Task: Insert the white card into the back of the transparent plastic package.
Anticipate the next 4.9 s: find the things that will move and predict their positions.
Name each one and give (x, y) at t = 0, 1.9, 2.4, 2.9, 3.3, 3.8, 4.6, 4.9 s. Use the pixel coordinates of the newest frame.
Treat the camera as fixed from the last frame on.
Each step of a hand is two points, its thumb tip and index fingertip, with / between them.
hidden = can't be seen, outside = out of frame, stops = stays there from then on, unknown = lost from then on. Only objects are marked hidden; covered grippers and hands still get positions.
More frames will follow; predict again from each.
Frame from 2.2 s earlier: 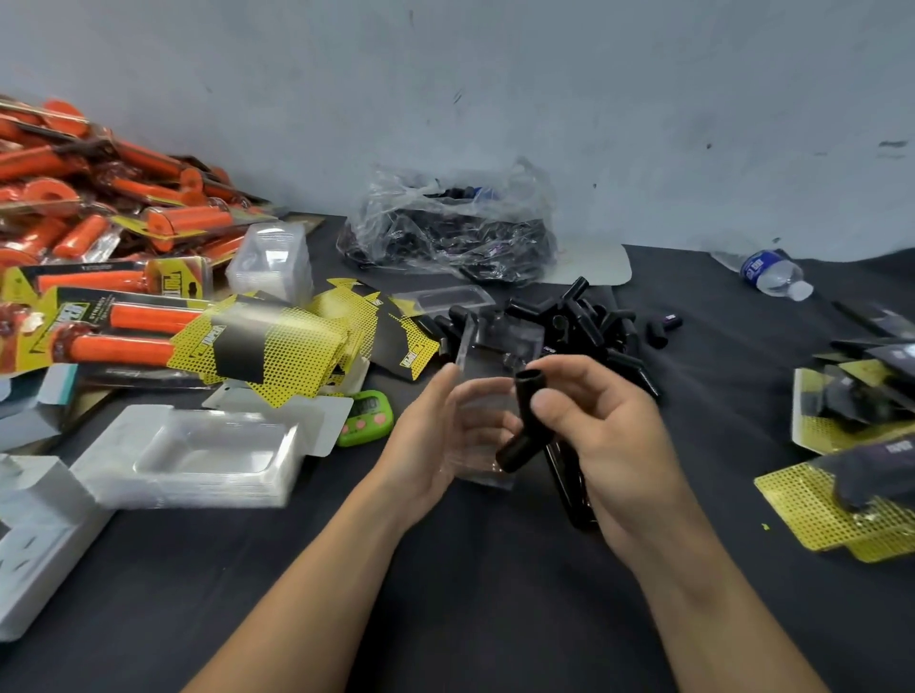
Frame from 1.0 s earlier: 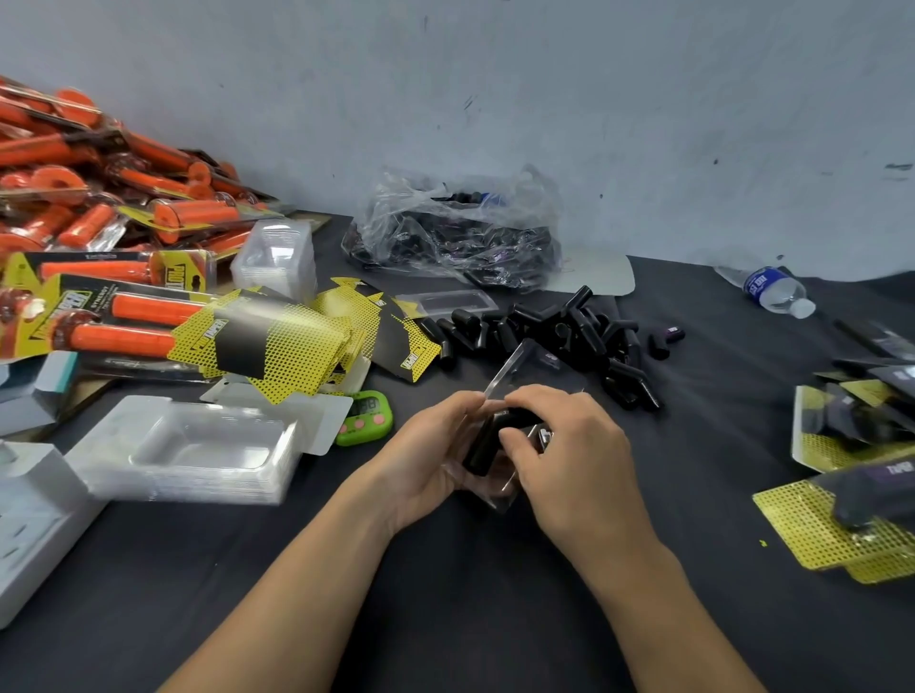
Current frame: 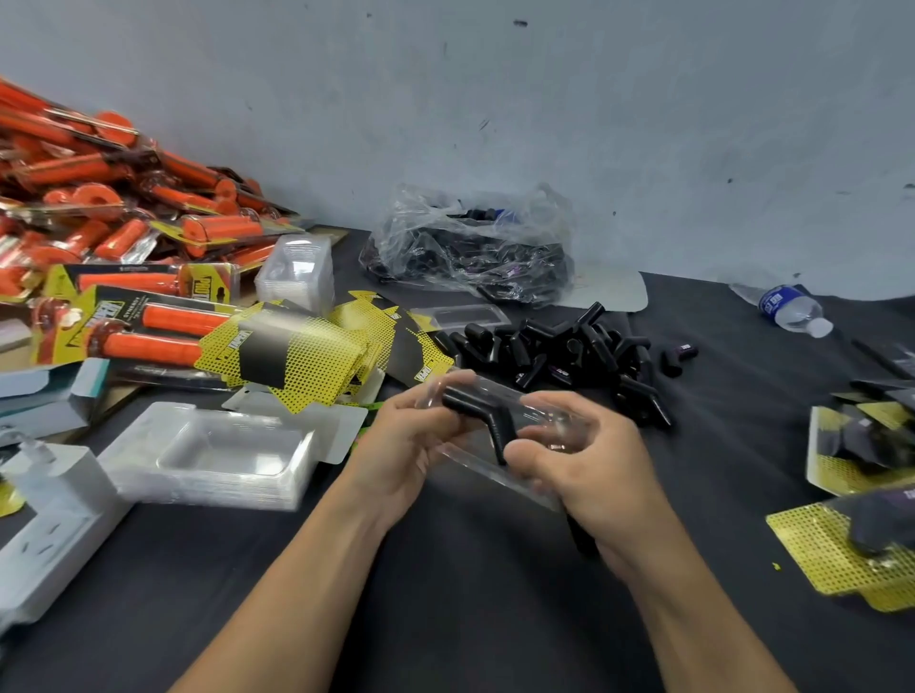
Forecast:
black angled tool: (495, 414) hidden hidden hidden (459, 375) (454, 376) (449, 391) (450, 387)
clear plastic blister shell: (500, 439) hidden hidden hidden (477, 393) (468, 383) (454, 400) (446, 397)
white-backed yellow and black card: hidden (276, 348) (270, 351) (462, 390) (500, 480) (502, 474) (469, 509) (529, 430)
right hand: (501, 456)/(517, 406) (315, 424)/(307, 389) (349, 382)/(306, 358) (496, 461)/(478, 437) (517, 553)/(493, 550) (532, 536)/(525, 508) (498, 520)/(501, 476) (543, 467)/(567, 478)

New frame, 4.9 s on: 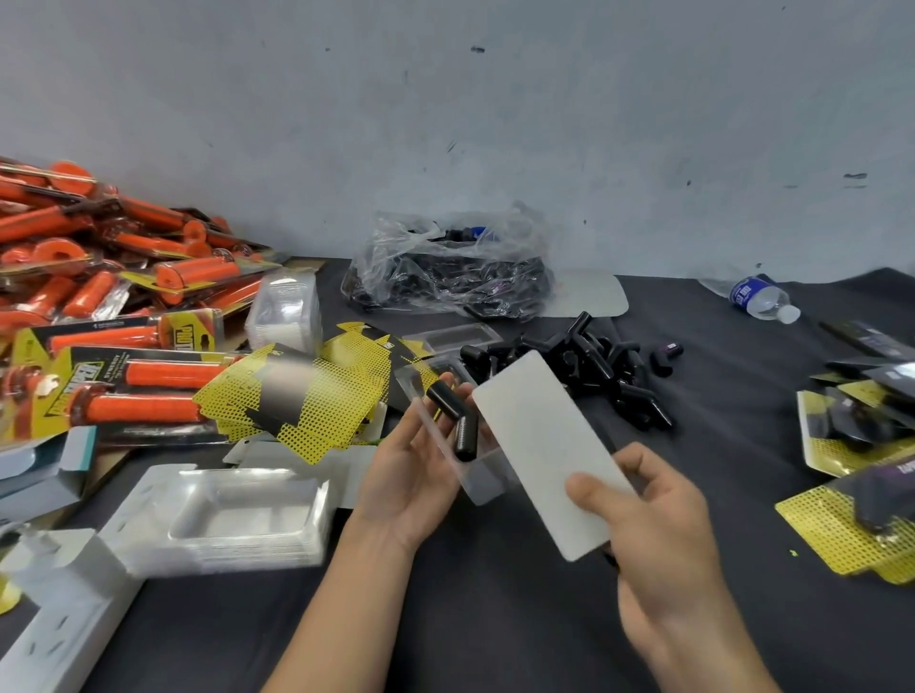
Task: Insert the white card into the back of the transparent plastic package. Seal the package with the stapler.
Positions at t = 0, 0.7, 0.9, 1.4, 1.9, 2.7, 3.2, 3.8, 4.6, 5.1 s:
black angled tool: (460, 414) (455, 414) (454, 412) (452, 405) (458, 418) (449, 415) (455, 415) (483, 399) hidden hidden
clear plastic blister shell: (457, 426) (448, 414) (449, 413) (454, 403) (461, 424) (449, 428) (452, 422) (481, 388) hidden hidden
white-backed yellow and black card: (553, 454) (509, 547) (506, 540) (494, 522) (503, 555) (524, 576) (525, 571) (503, 506) (491, 503) (496, 475)
left hand: (431, 396)/(460, 383) (421, 395)/(456, 380) (424, 393)/(457, 375) (440, 394)/(466, 371) (429, 393)/(463, 375) (414, 390)/(452, 375) (430, 386)/(455, 369) (463, 405)/(498, 391) (469, 414)/(478, 397) (447, 405)/(454, 391)
right hand: (567, 487)/(596, 497) (521, 590)/(484, 550) (514, 587)/(493, 579) (500, 556)/(477, 545) (506, 547)/(539, 600) (543, 560)/(555, 609) (547, 553)/(526, 590) (514, 485)/(507, 519) (501, 477)/(546, 550) (524, 526)/(515, 519)

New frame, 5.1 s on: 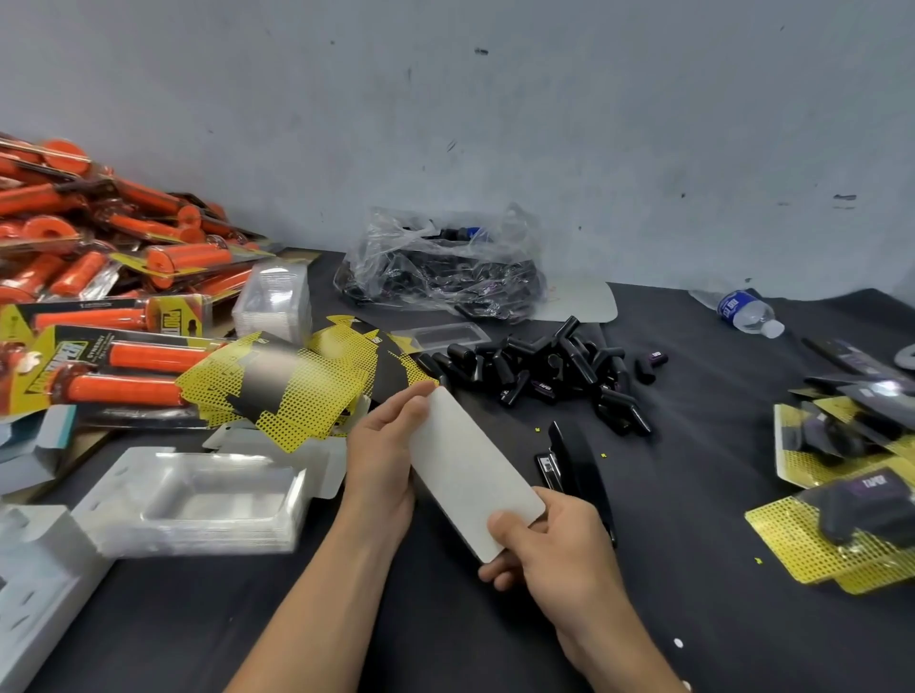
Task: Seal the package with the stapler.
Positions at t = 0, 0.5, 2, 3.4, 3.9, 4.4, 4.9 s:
black angled tool: hidden hidden (479, 418) (463, 427) (431, 409) (440, 401) (471, 408)
clear plastic blister shell: hidden hidden (481, 420) (470, 432) (442, 411) (451, 403) (480, 403)
white-backed yellow and black card: (472, 472) (492, 442) (480, 431) (472, 439) (443, 415) (453, 409) (484, 410)
black stapler: (576, 472) (576, 472) (576, 472) (576, 472) (553, 498) (543, 502) (533, 504)
left hand: (429, 401)/(436, 387) (435, 401)/(424, 378) (469, 461)/(477, 412) (476, 441)/(470, 416) (440, 417)/(435, 390) (448, 412)/(453, 384) (484, 424)/(490, 401)
right hand: (497, 522)/(489, 515) (518, 486)/(513, 494) (495, 482)/(528, 434) (607, 435)/(613, 443) (531, 506)/(557, 419) (532, 550)/(520, 456) (525, 544)/(504, 462)

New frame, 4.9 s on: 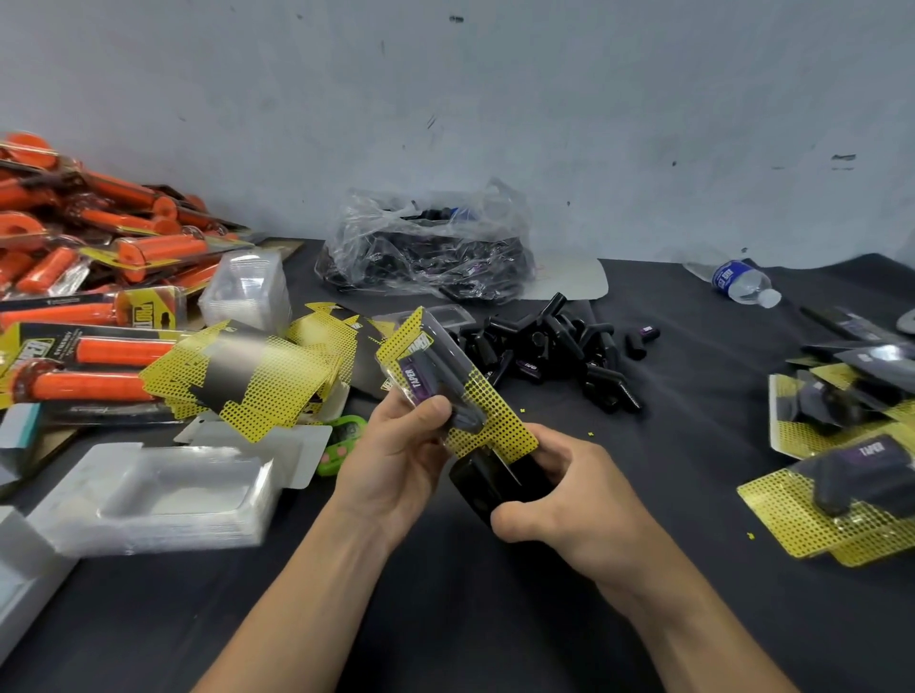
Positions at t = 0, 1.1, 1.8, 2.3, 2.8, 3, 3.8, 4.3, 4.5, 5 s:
black angled tool: (440, 389) (446, 387) (448, 407) (459, 415) (526, 380) (535, 375) hidden hidden hidden hidden
clear plastic blister shell: (450, 383) (454, 383) (457, 418) (466, 420) (529, 381) (540, 378) (545, 367) hidden hidden hidden
white-backed yellow and black card: (455, 390) (457, 390) (458, 427) (467, 429) (526, 391) (537, 387) (512, 375) (464, 442) (459, 457) (450, 467)
black stapler: (500, 486) (494, 483) (578, 486) (588, 481) stops
left hand: (456, 405)/(460, 380) (456, 405)/(462, 375) (455, 420)/(458, 400) (467, 431)/(475, 404) (473, 403)/(494, 433) (493, 441)/(489, 441) (516, 474)/(523, 454) (423, 391)/(416, 365) (410, 392)/(410, 383) (414, 395)/(411, 380)
right hand: (500, 528)/(479, 443) (494, 515)/(480, 457) (576, 431)/(582, 422) (482, 473)/(472, 477) (511, 442)/(497, 428) (519, 435)/(509, 420) (483, 442)/(488, 430) (491, 486)/(471, 511) (492, 493)/(490, 525) (474, 537)/(480, 550)

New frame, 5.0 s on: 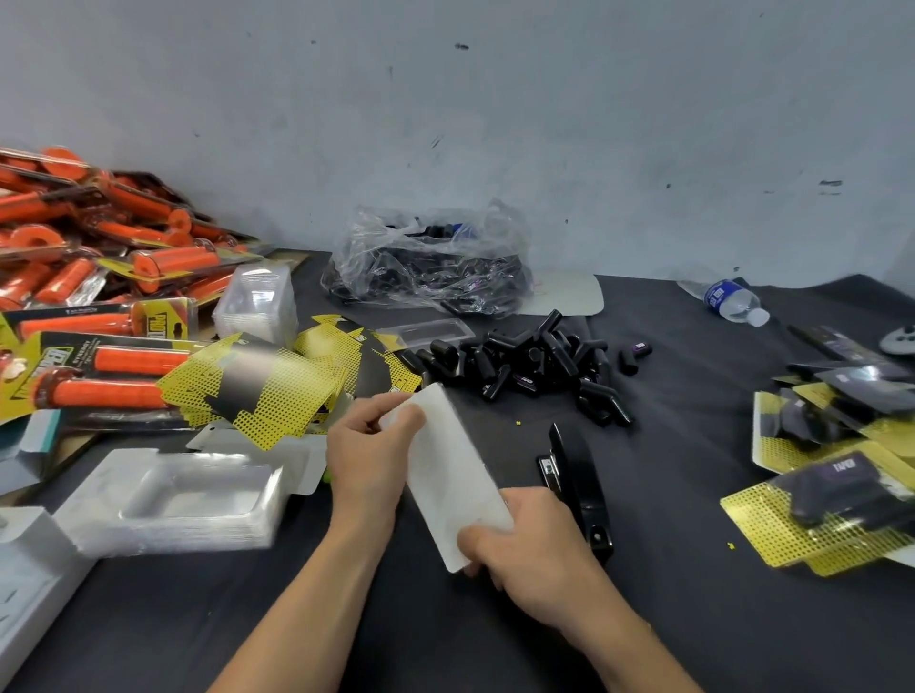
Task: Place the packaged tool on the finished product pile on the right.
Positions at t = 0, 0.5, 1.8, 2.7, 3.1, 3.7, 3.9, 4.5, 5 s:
white-backed yellow and black card: (449, 476) (645, 484) hidden hidden hidden (753, 416) stops
white-backed yellow and black card: (250, 383) (250, 383) (250, 383) (298, 353) (232, 389) (451, 494) (448, 511) (503, 493) (503, 493)
clear plastic blister shell: hidden hidden hidden (203, 481) (208, 474) (380, 467) (432, 486) (483, 430) (487, 438)
left hand: (416, 407)/(413, 393) (585, 415)/(602, 411) (222, 478)/(232, 464) (167, 499)/(212, 473) (162, 472)/(193, 459) (336, 514)/(368, 513) (383, 510)/(419, 528) (473, 431)/(486, 405) (446, 376)/(514, 393)
right hand: (470, 542)/(476, 555) (777, 528)/(759, 523) (325, 465)/(296, 433) (382, 364)/(361, 353) (293, 394)/(279, 395) (482, 512)/(476, 511) (508, 480)/(483, 471) (486, 477)/(480, 466) (504, 477)/(476, 497)

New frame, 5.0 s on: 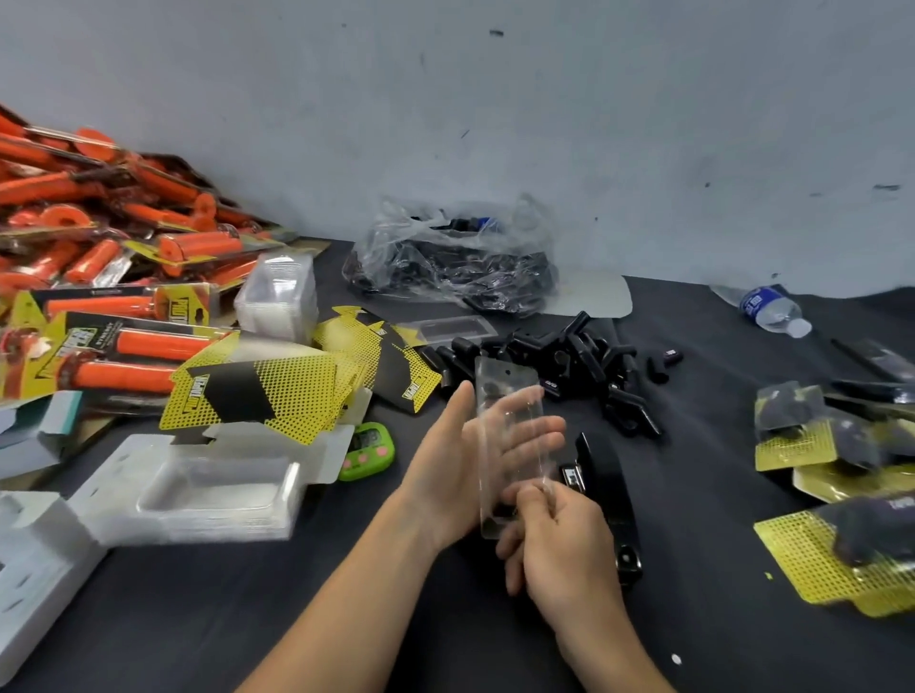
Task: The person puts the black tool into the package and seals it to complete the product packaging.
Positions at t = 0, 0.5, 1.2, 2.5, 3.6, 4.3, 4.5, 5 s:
clear plastic blister shell: (510, 446) (502, 447) (464, 441) (492, 437) (497, 448) (505, 440) (493, 447) (539, 427)
black angled tool: hidden hidden (618, 406) (497, 424) (489, 456) (506, 434) (503, 436) (546, 414)
left hand: (470, 379)/(540, 399) (476, 385)/(537, 417) (458, 385)/(507, 414) (476, 386)/(519, 417) (490, 396)/(531, 420) (494, 431)/(541, 394) (489, 411)/(536, 397) (506, 497)/(540, 395)
right hand: (526, 488)/(497, 507) (510, 487)/(496, 496) (619, 426)/(612, 389) (482, 447)/(502, 423) (508, 468)/(495, 428) (510, 449)/(520, 441) (508, 458)/(544, 459) (544, 433)/(575, 447)

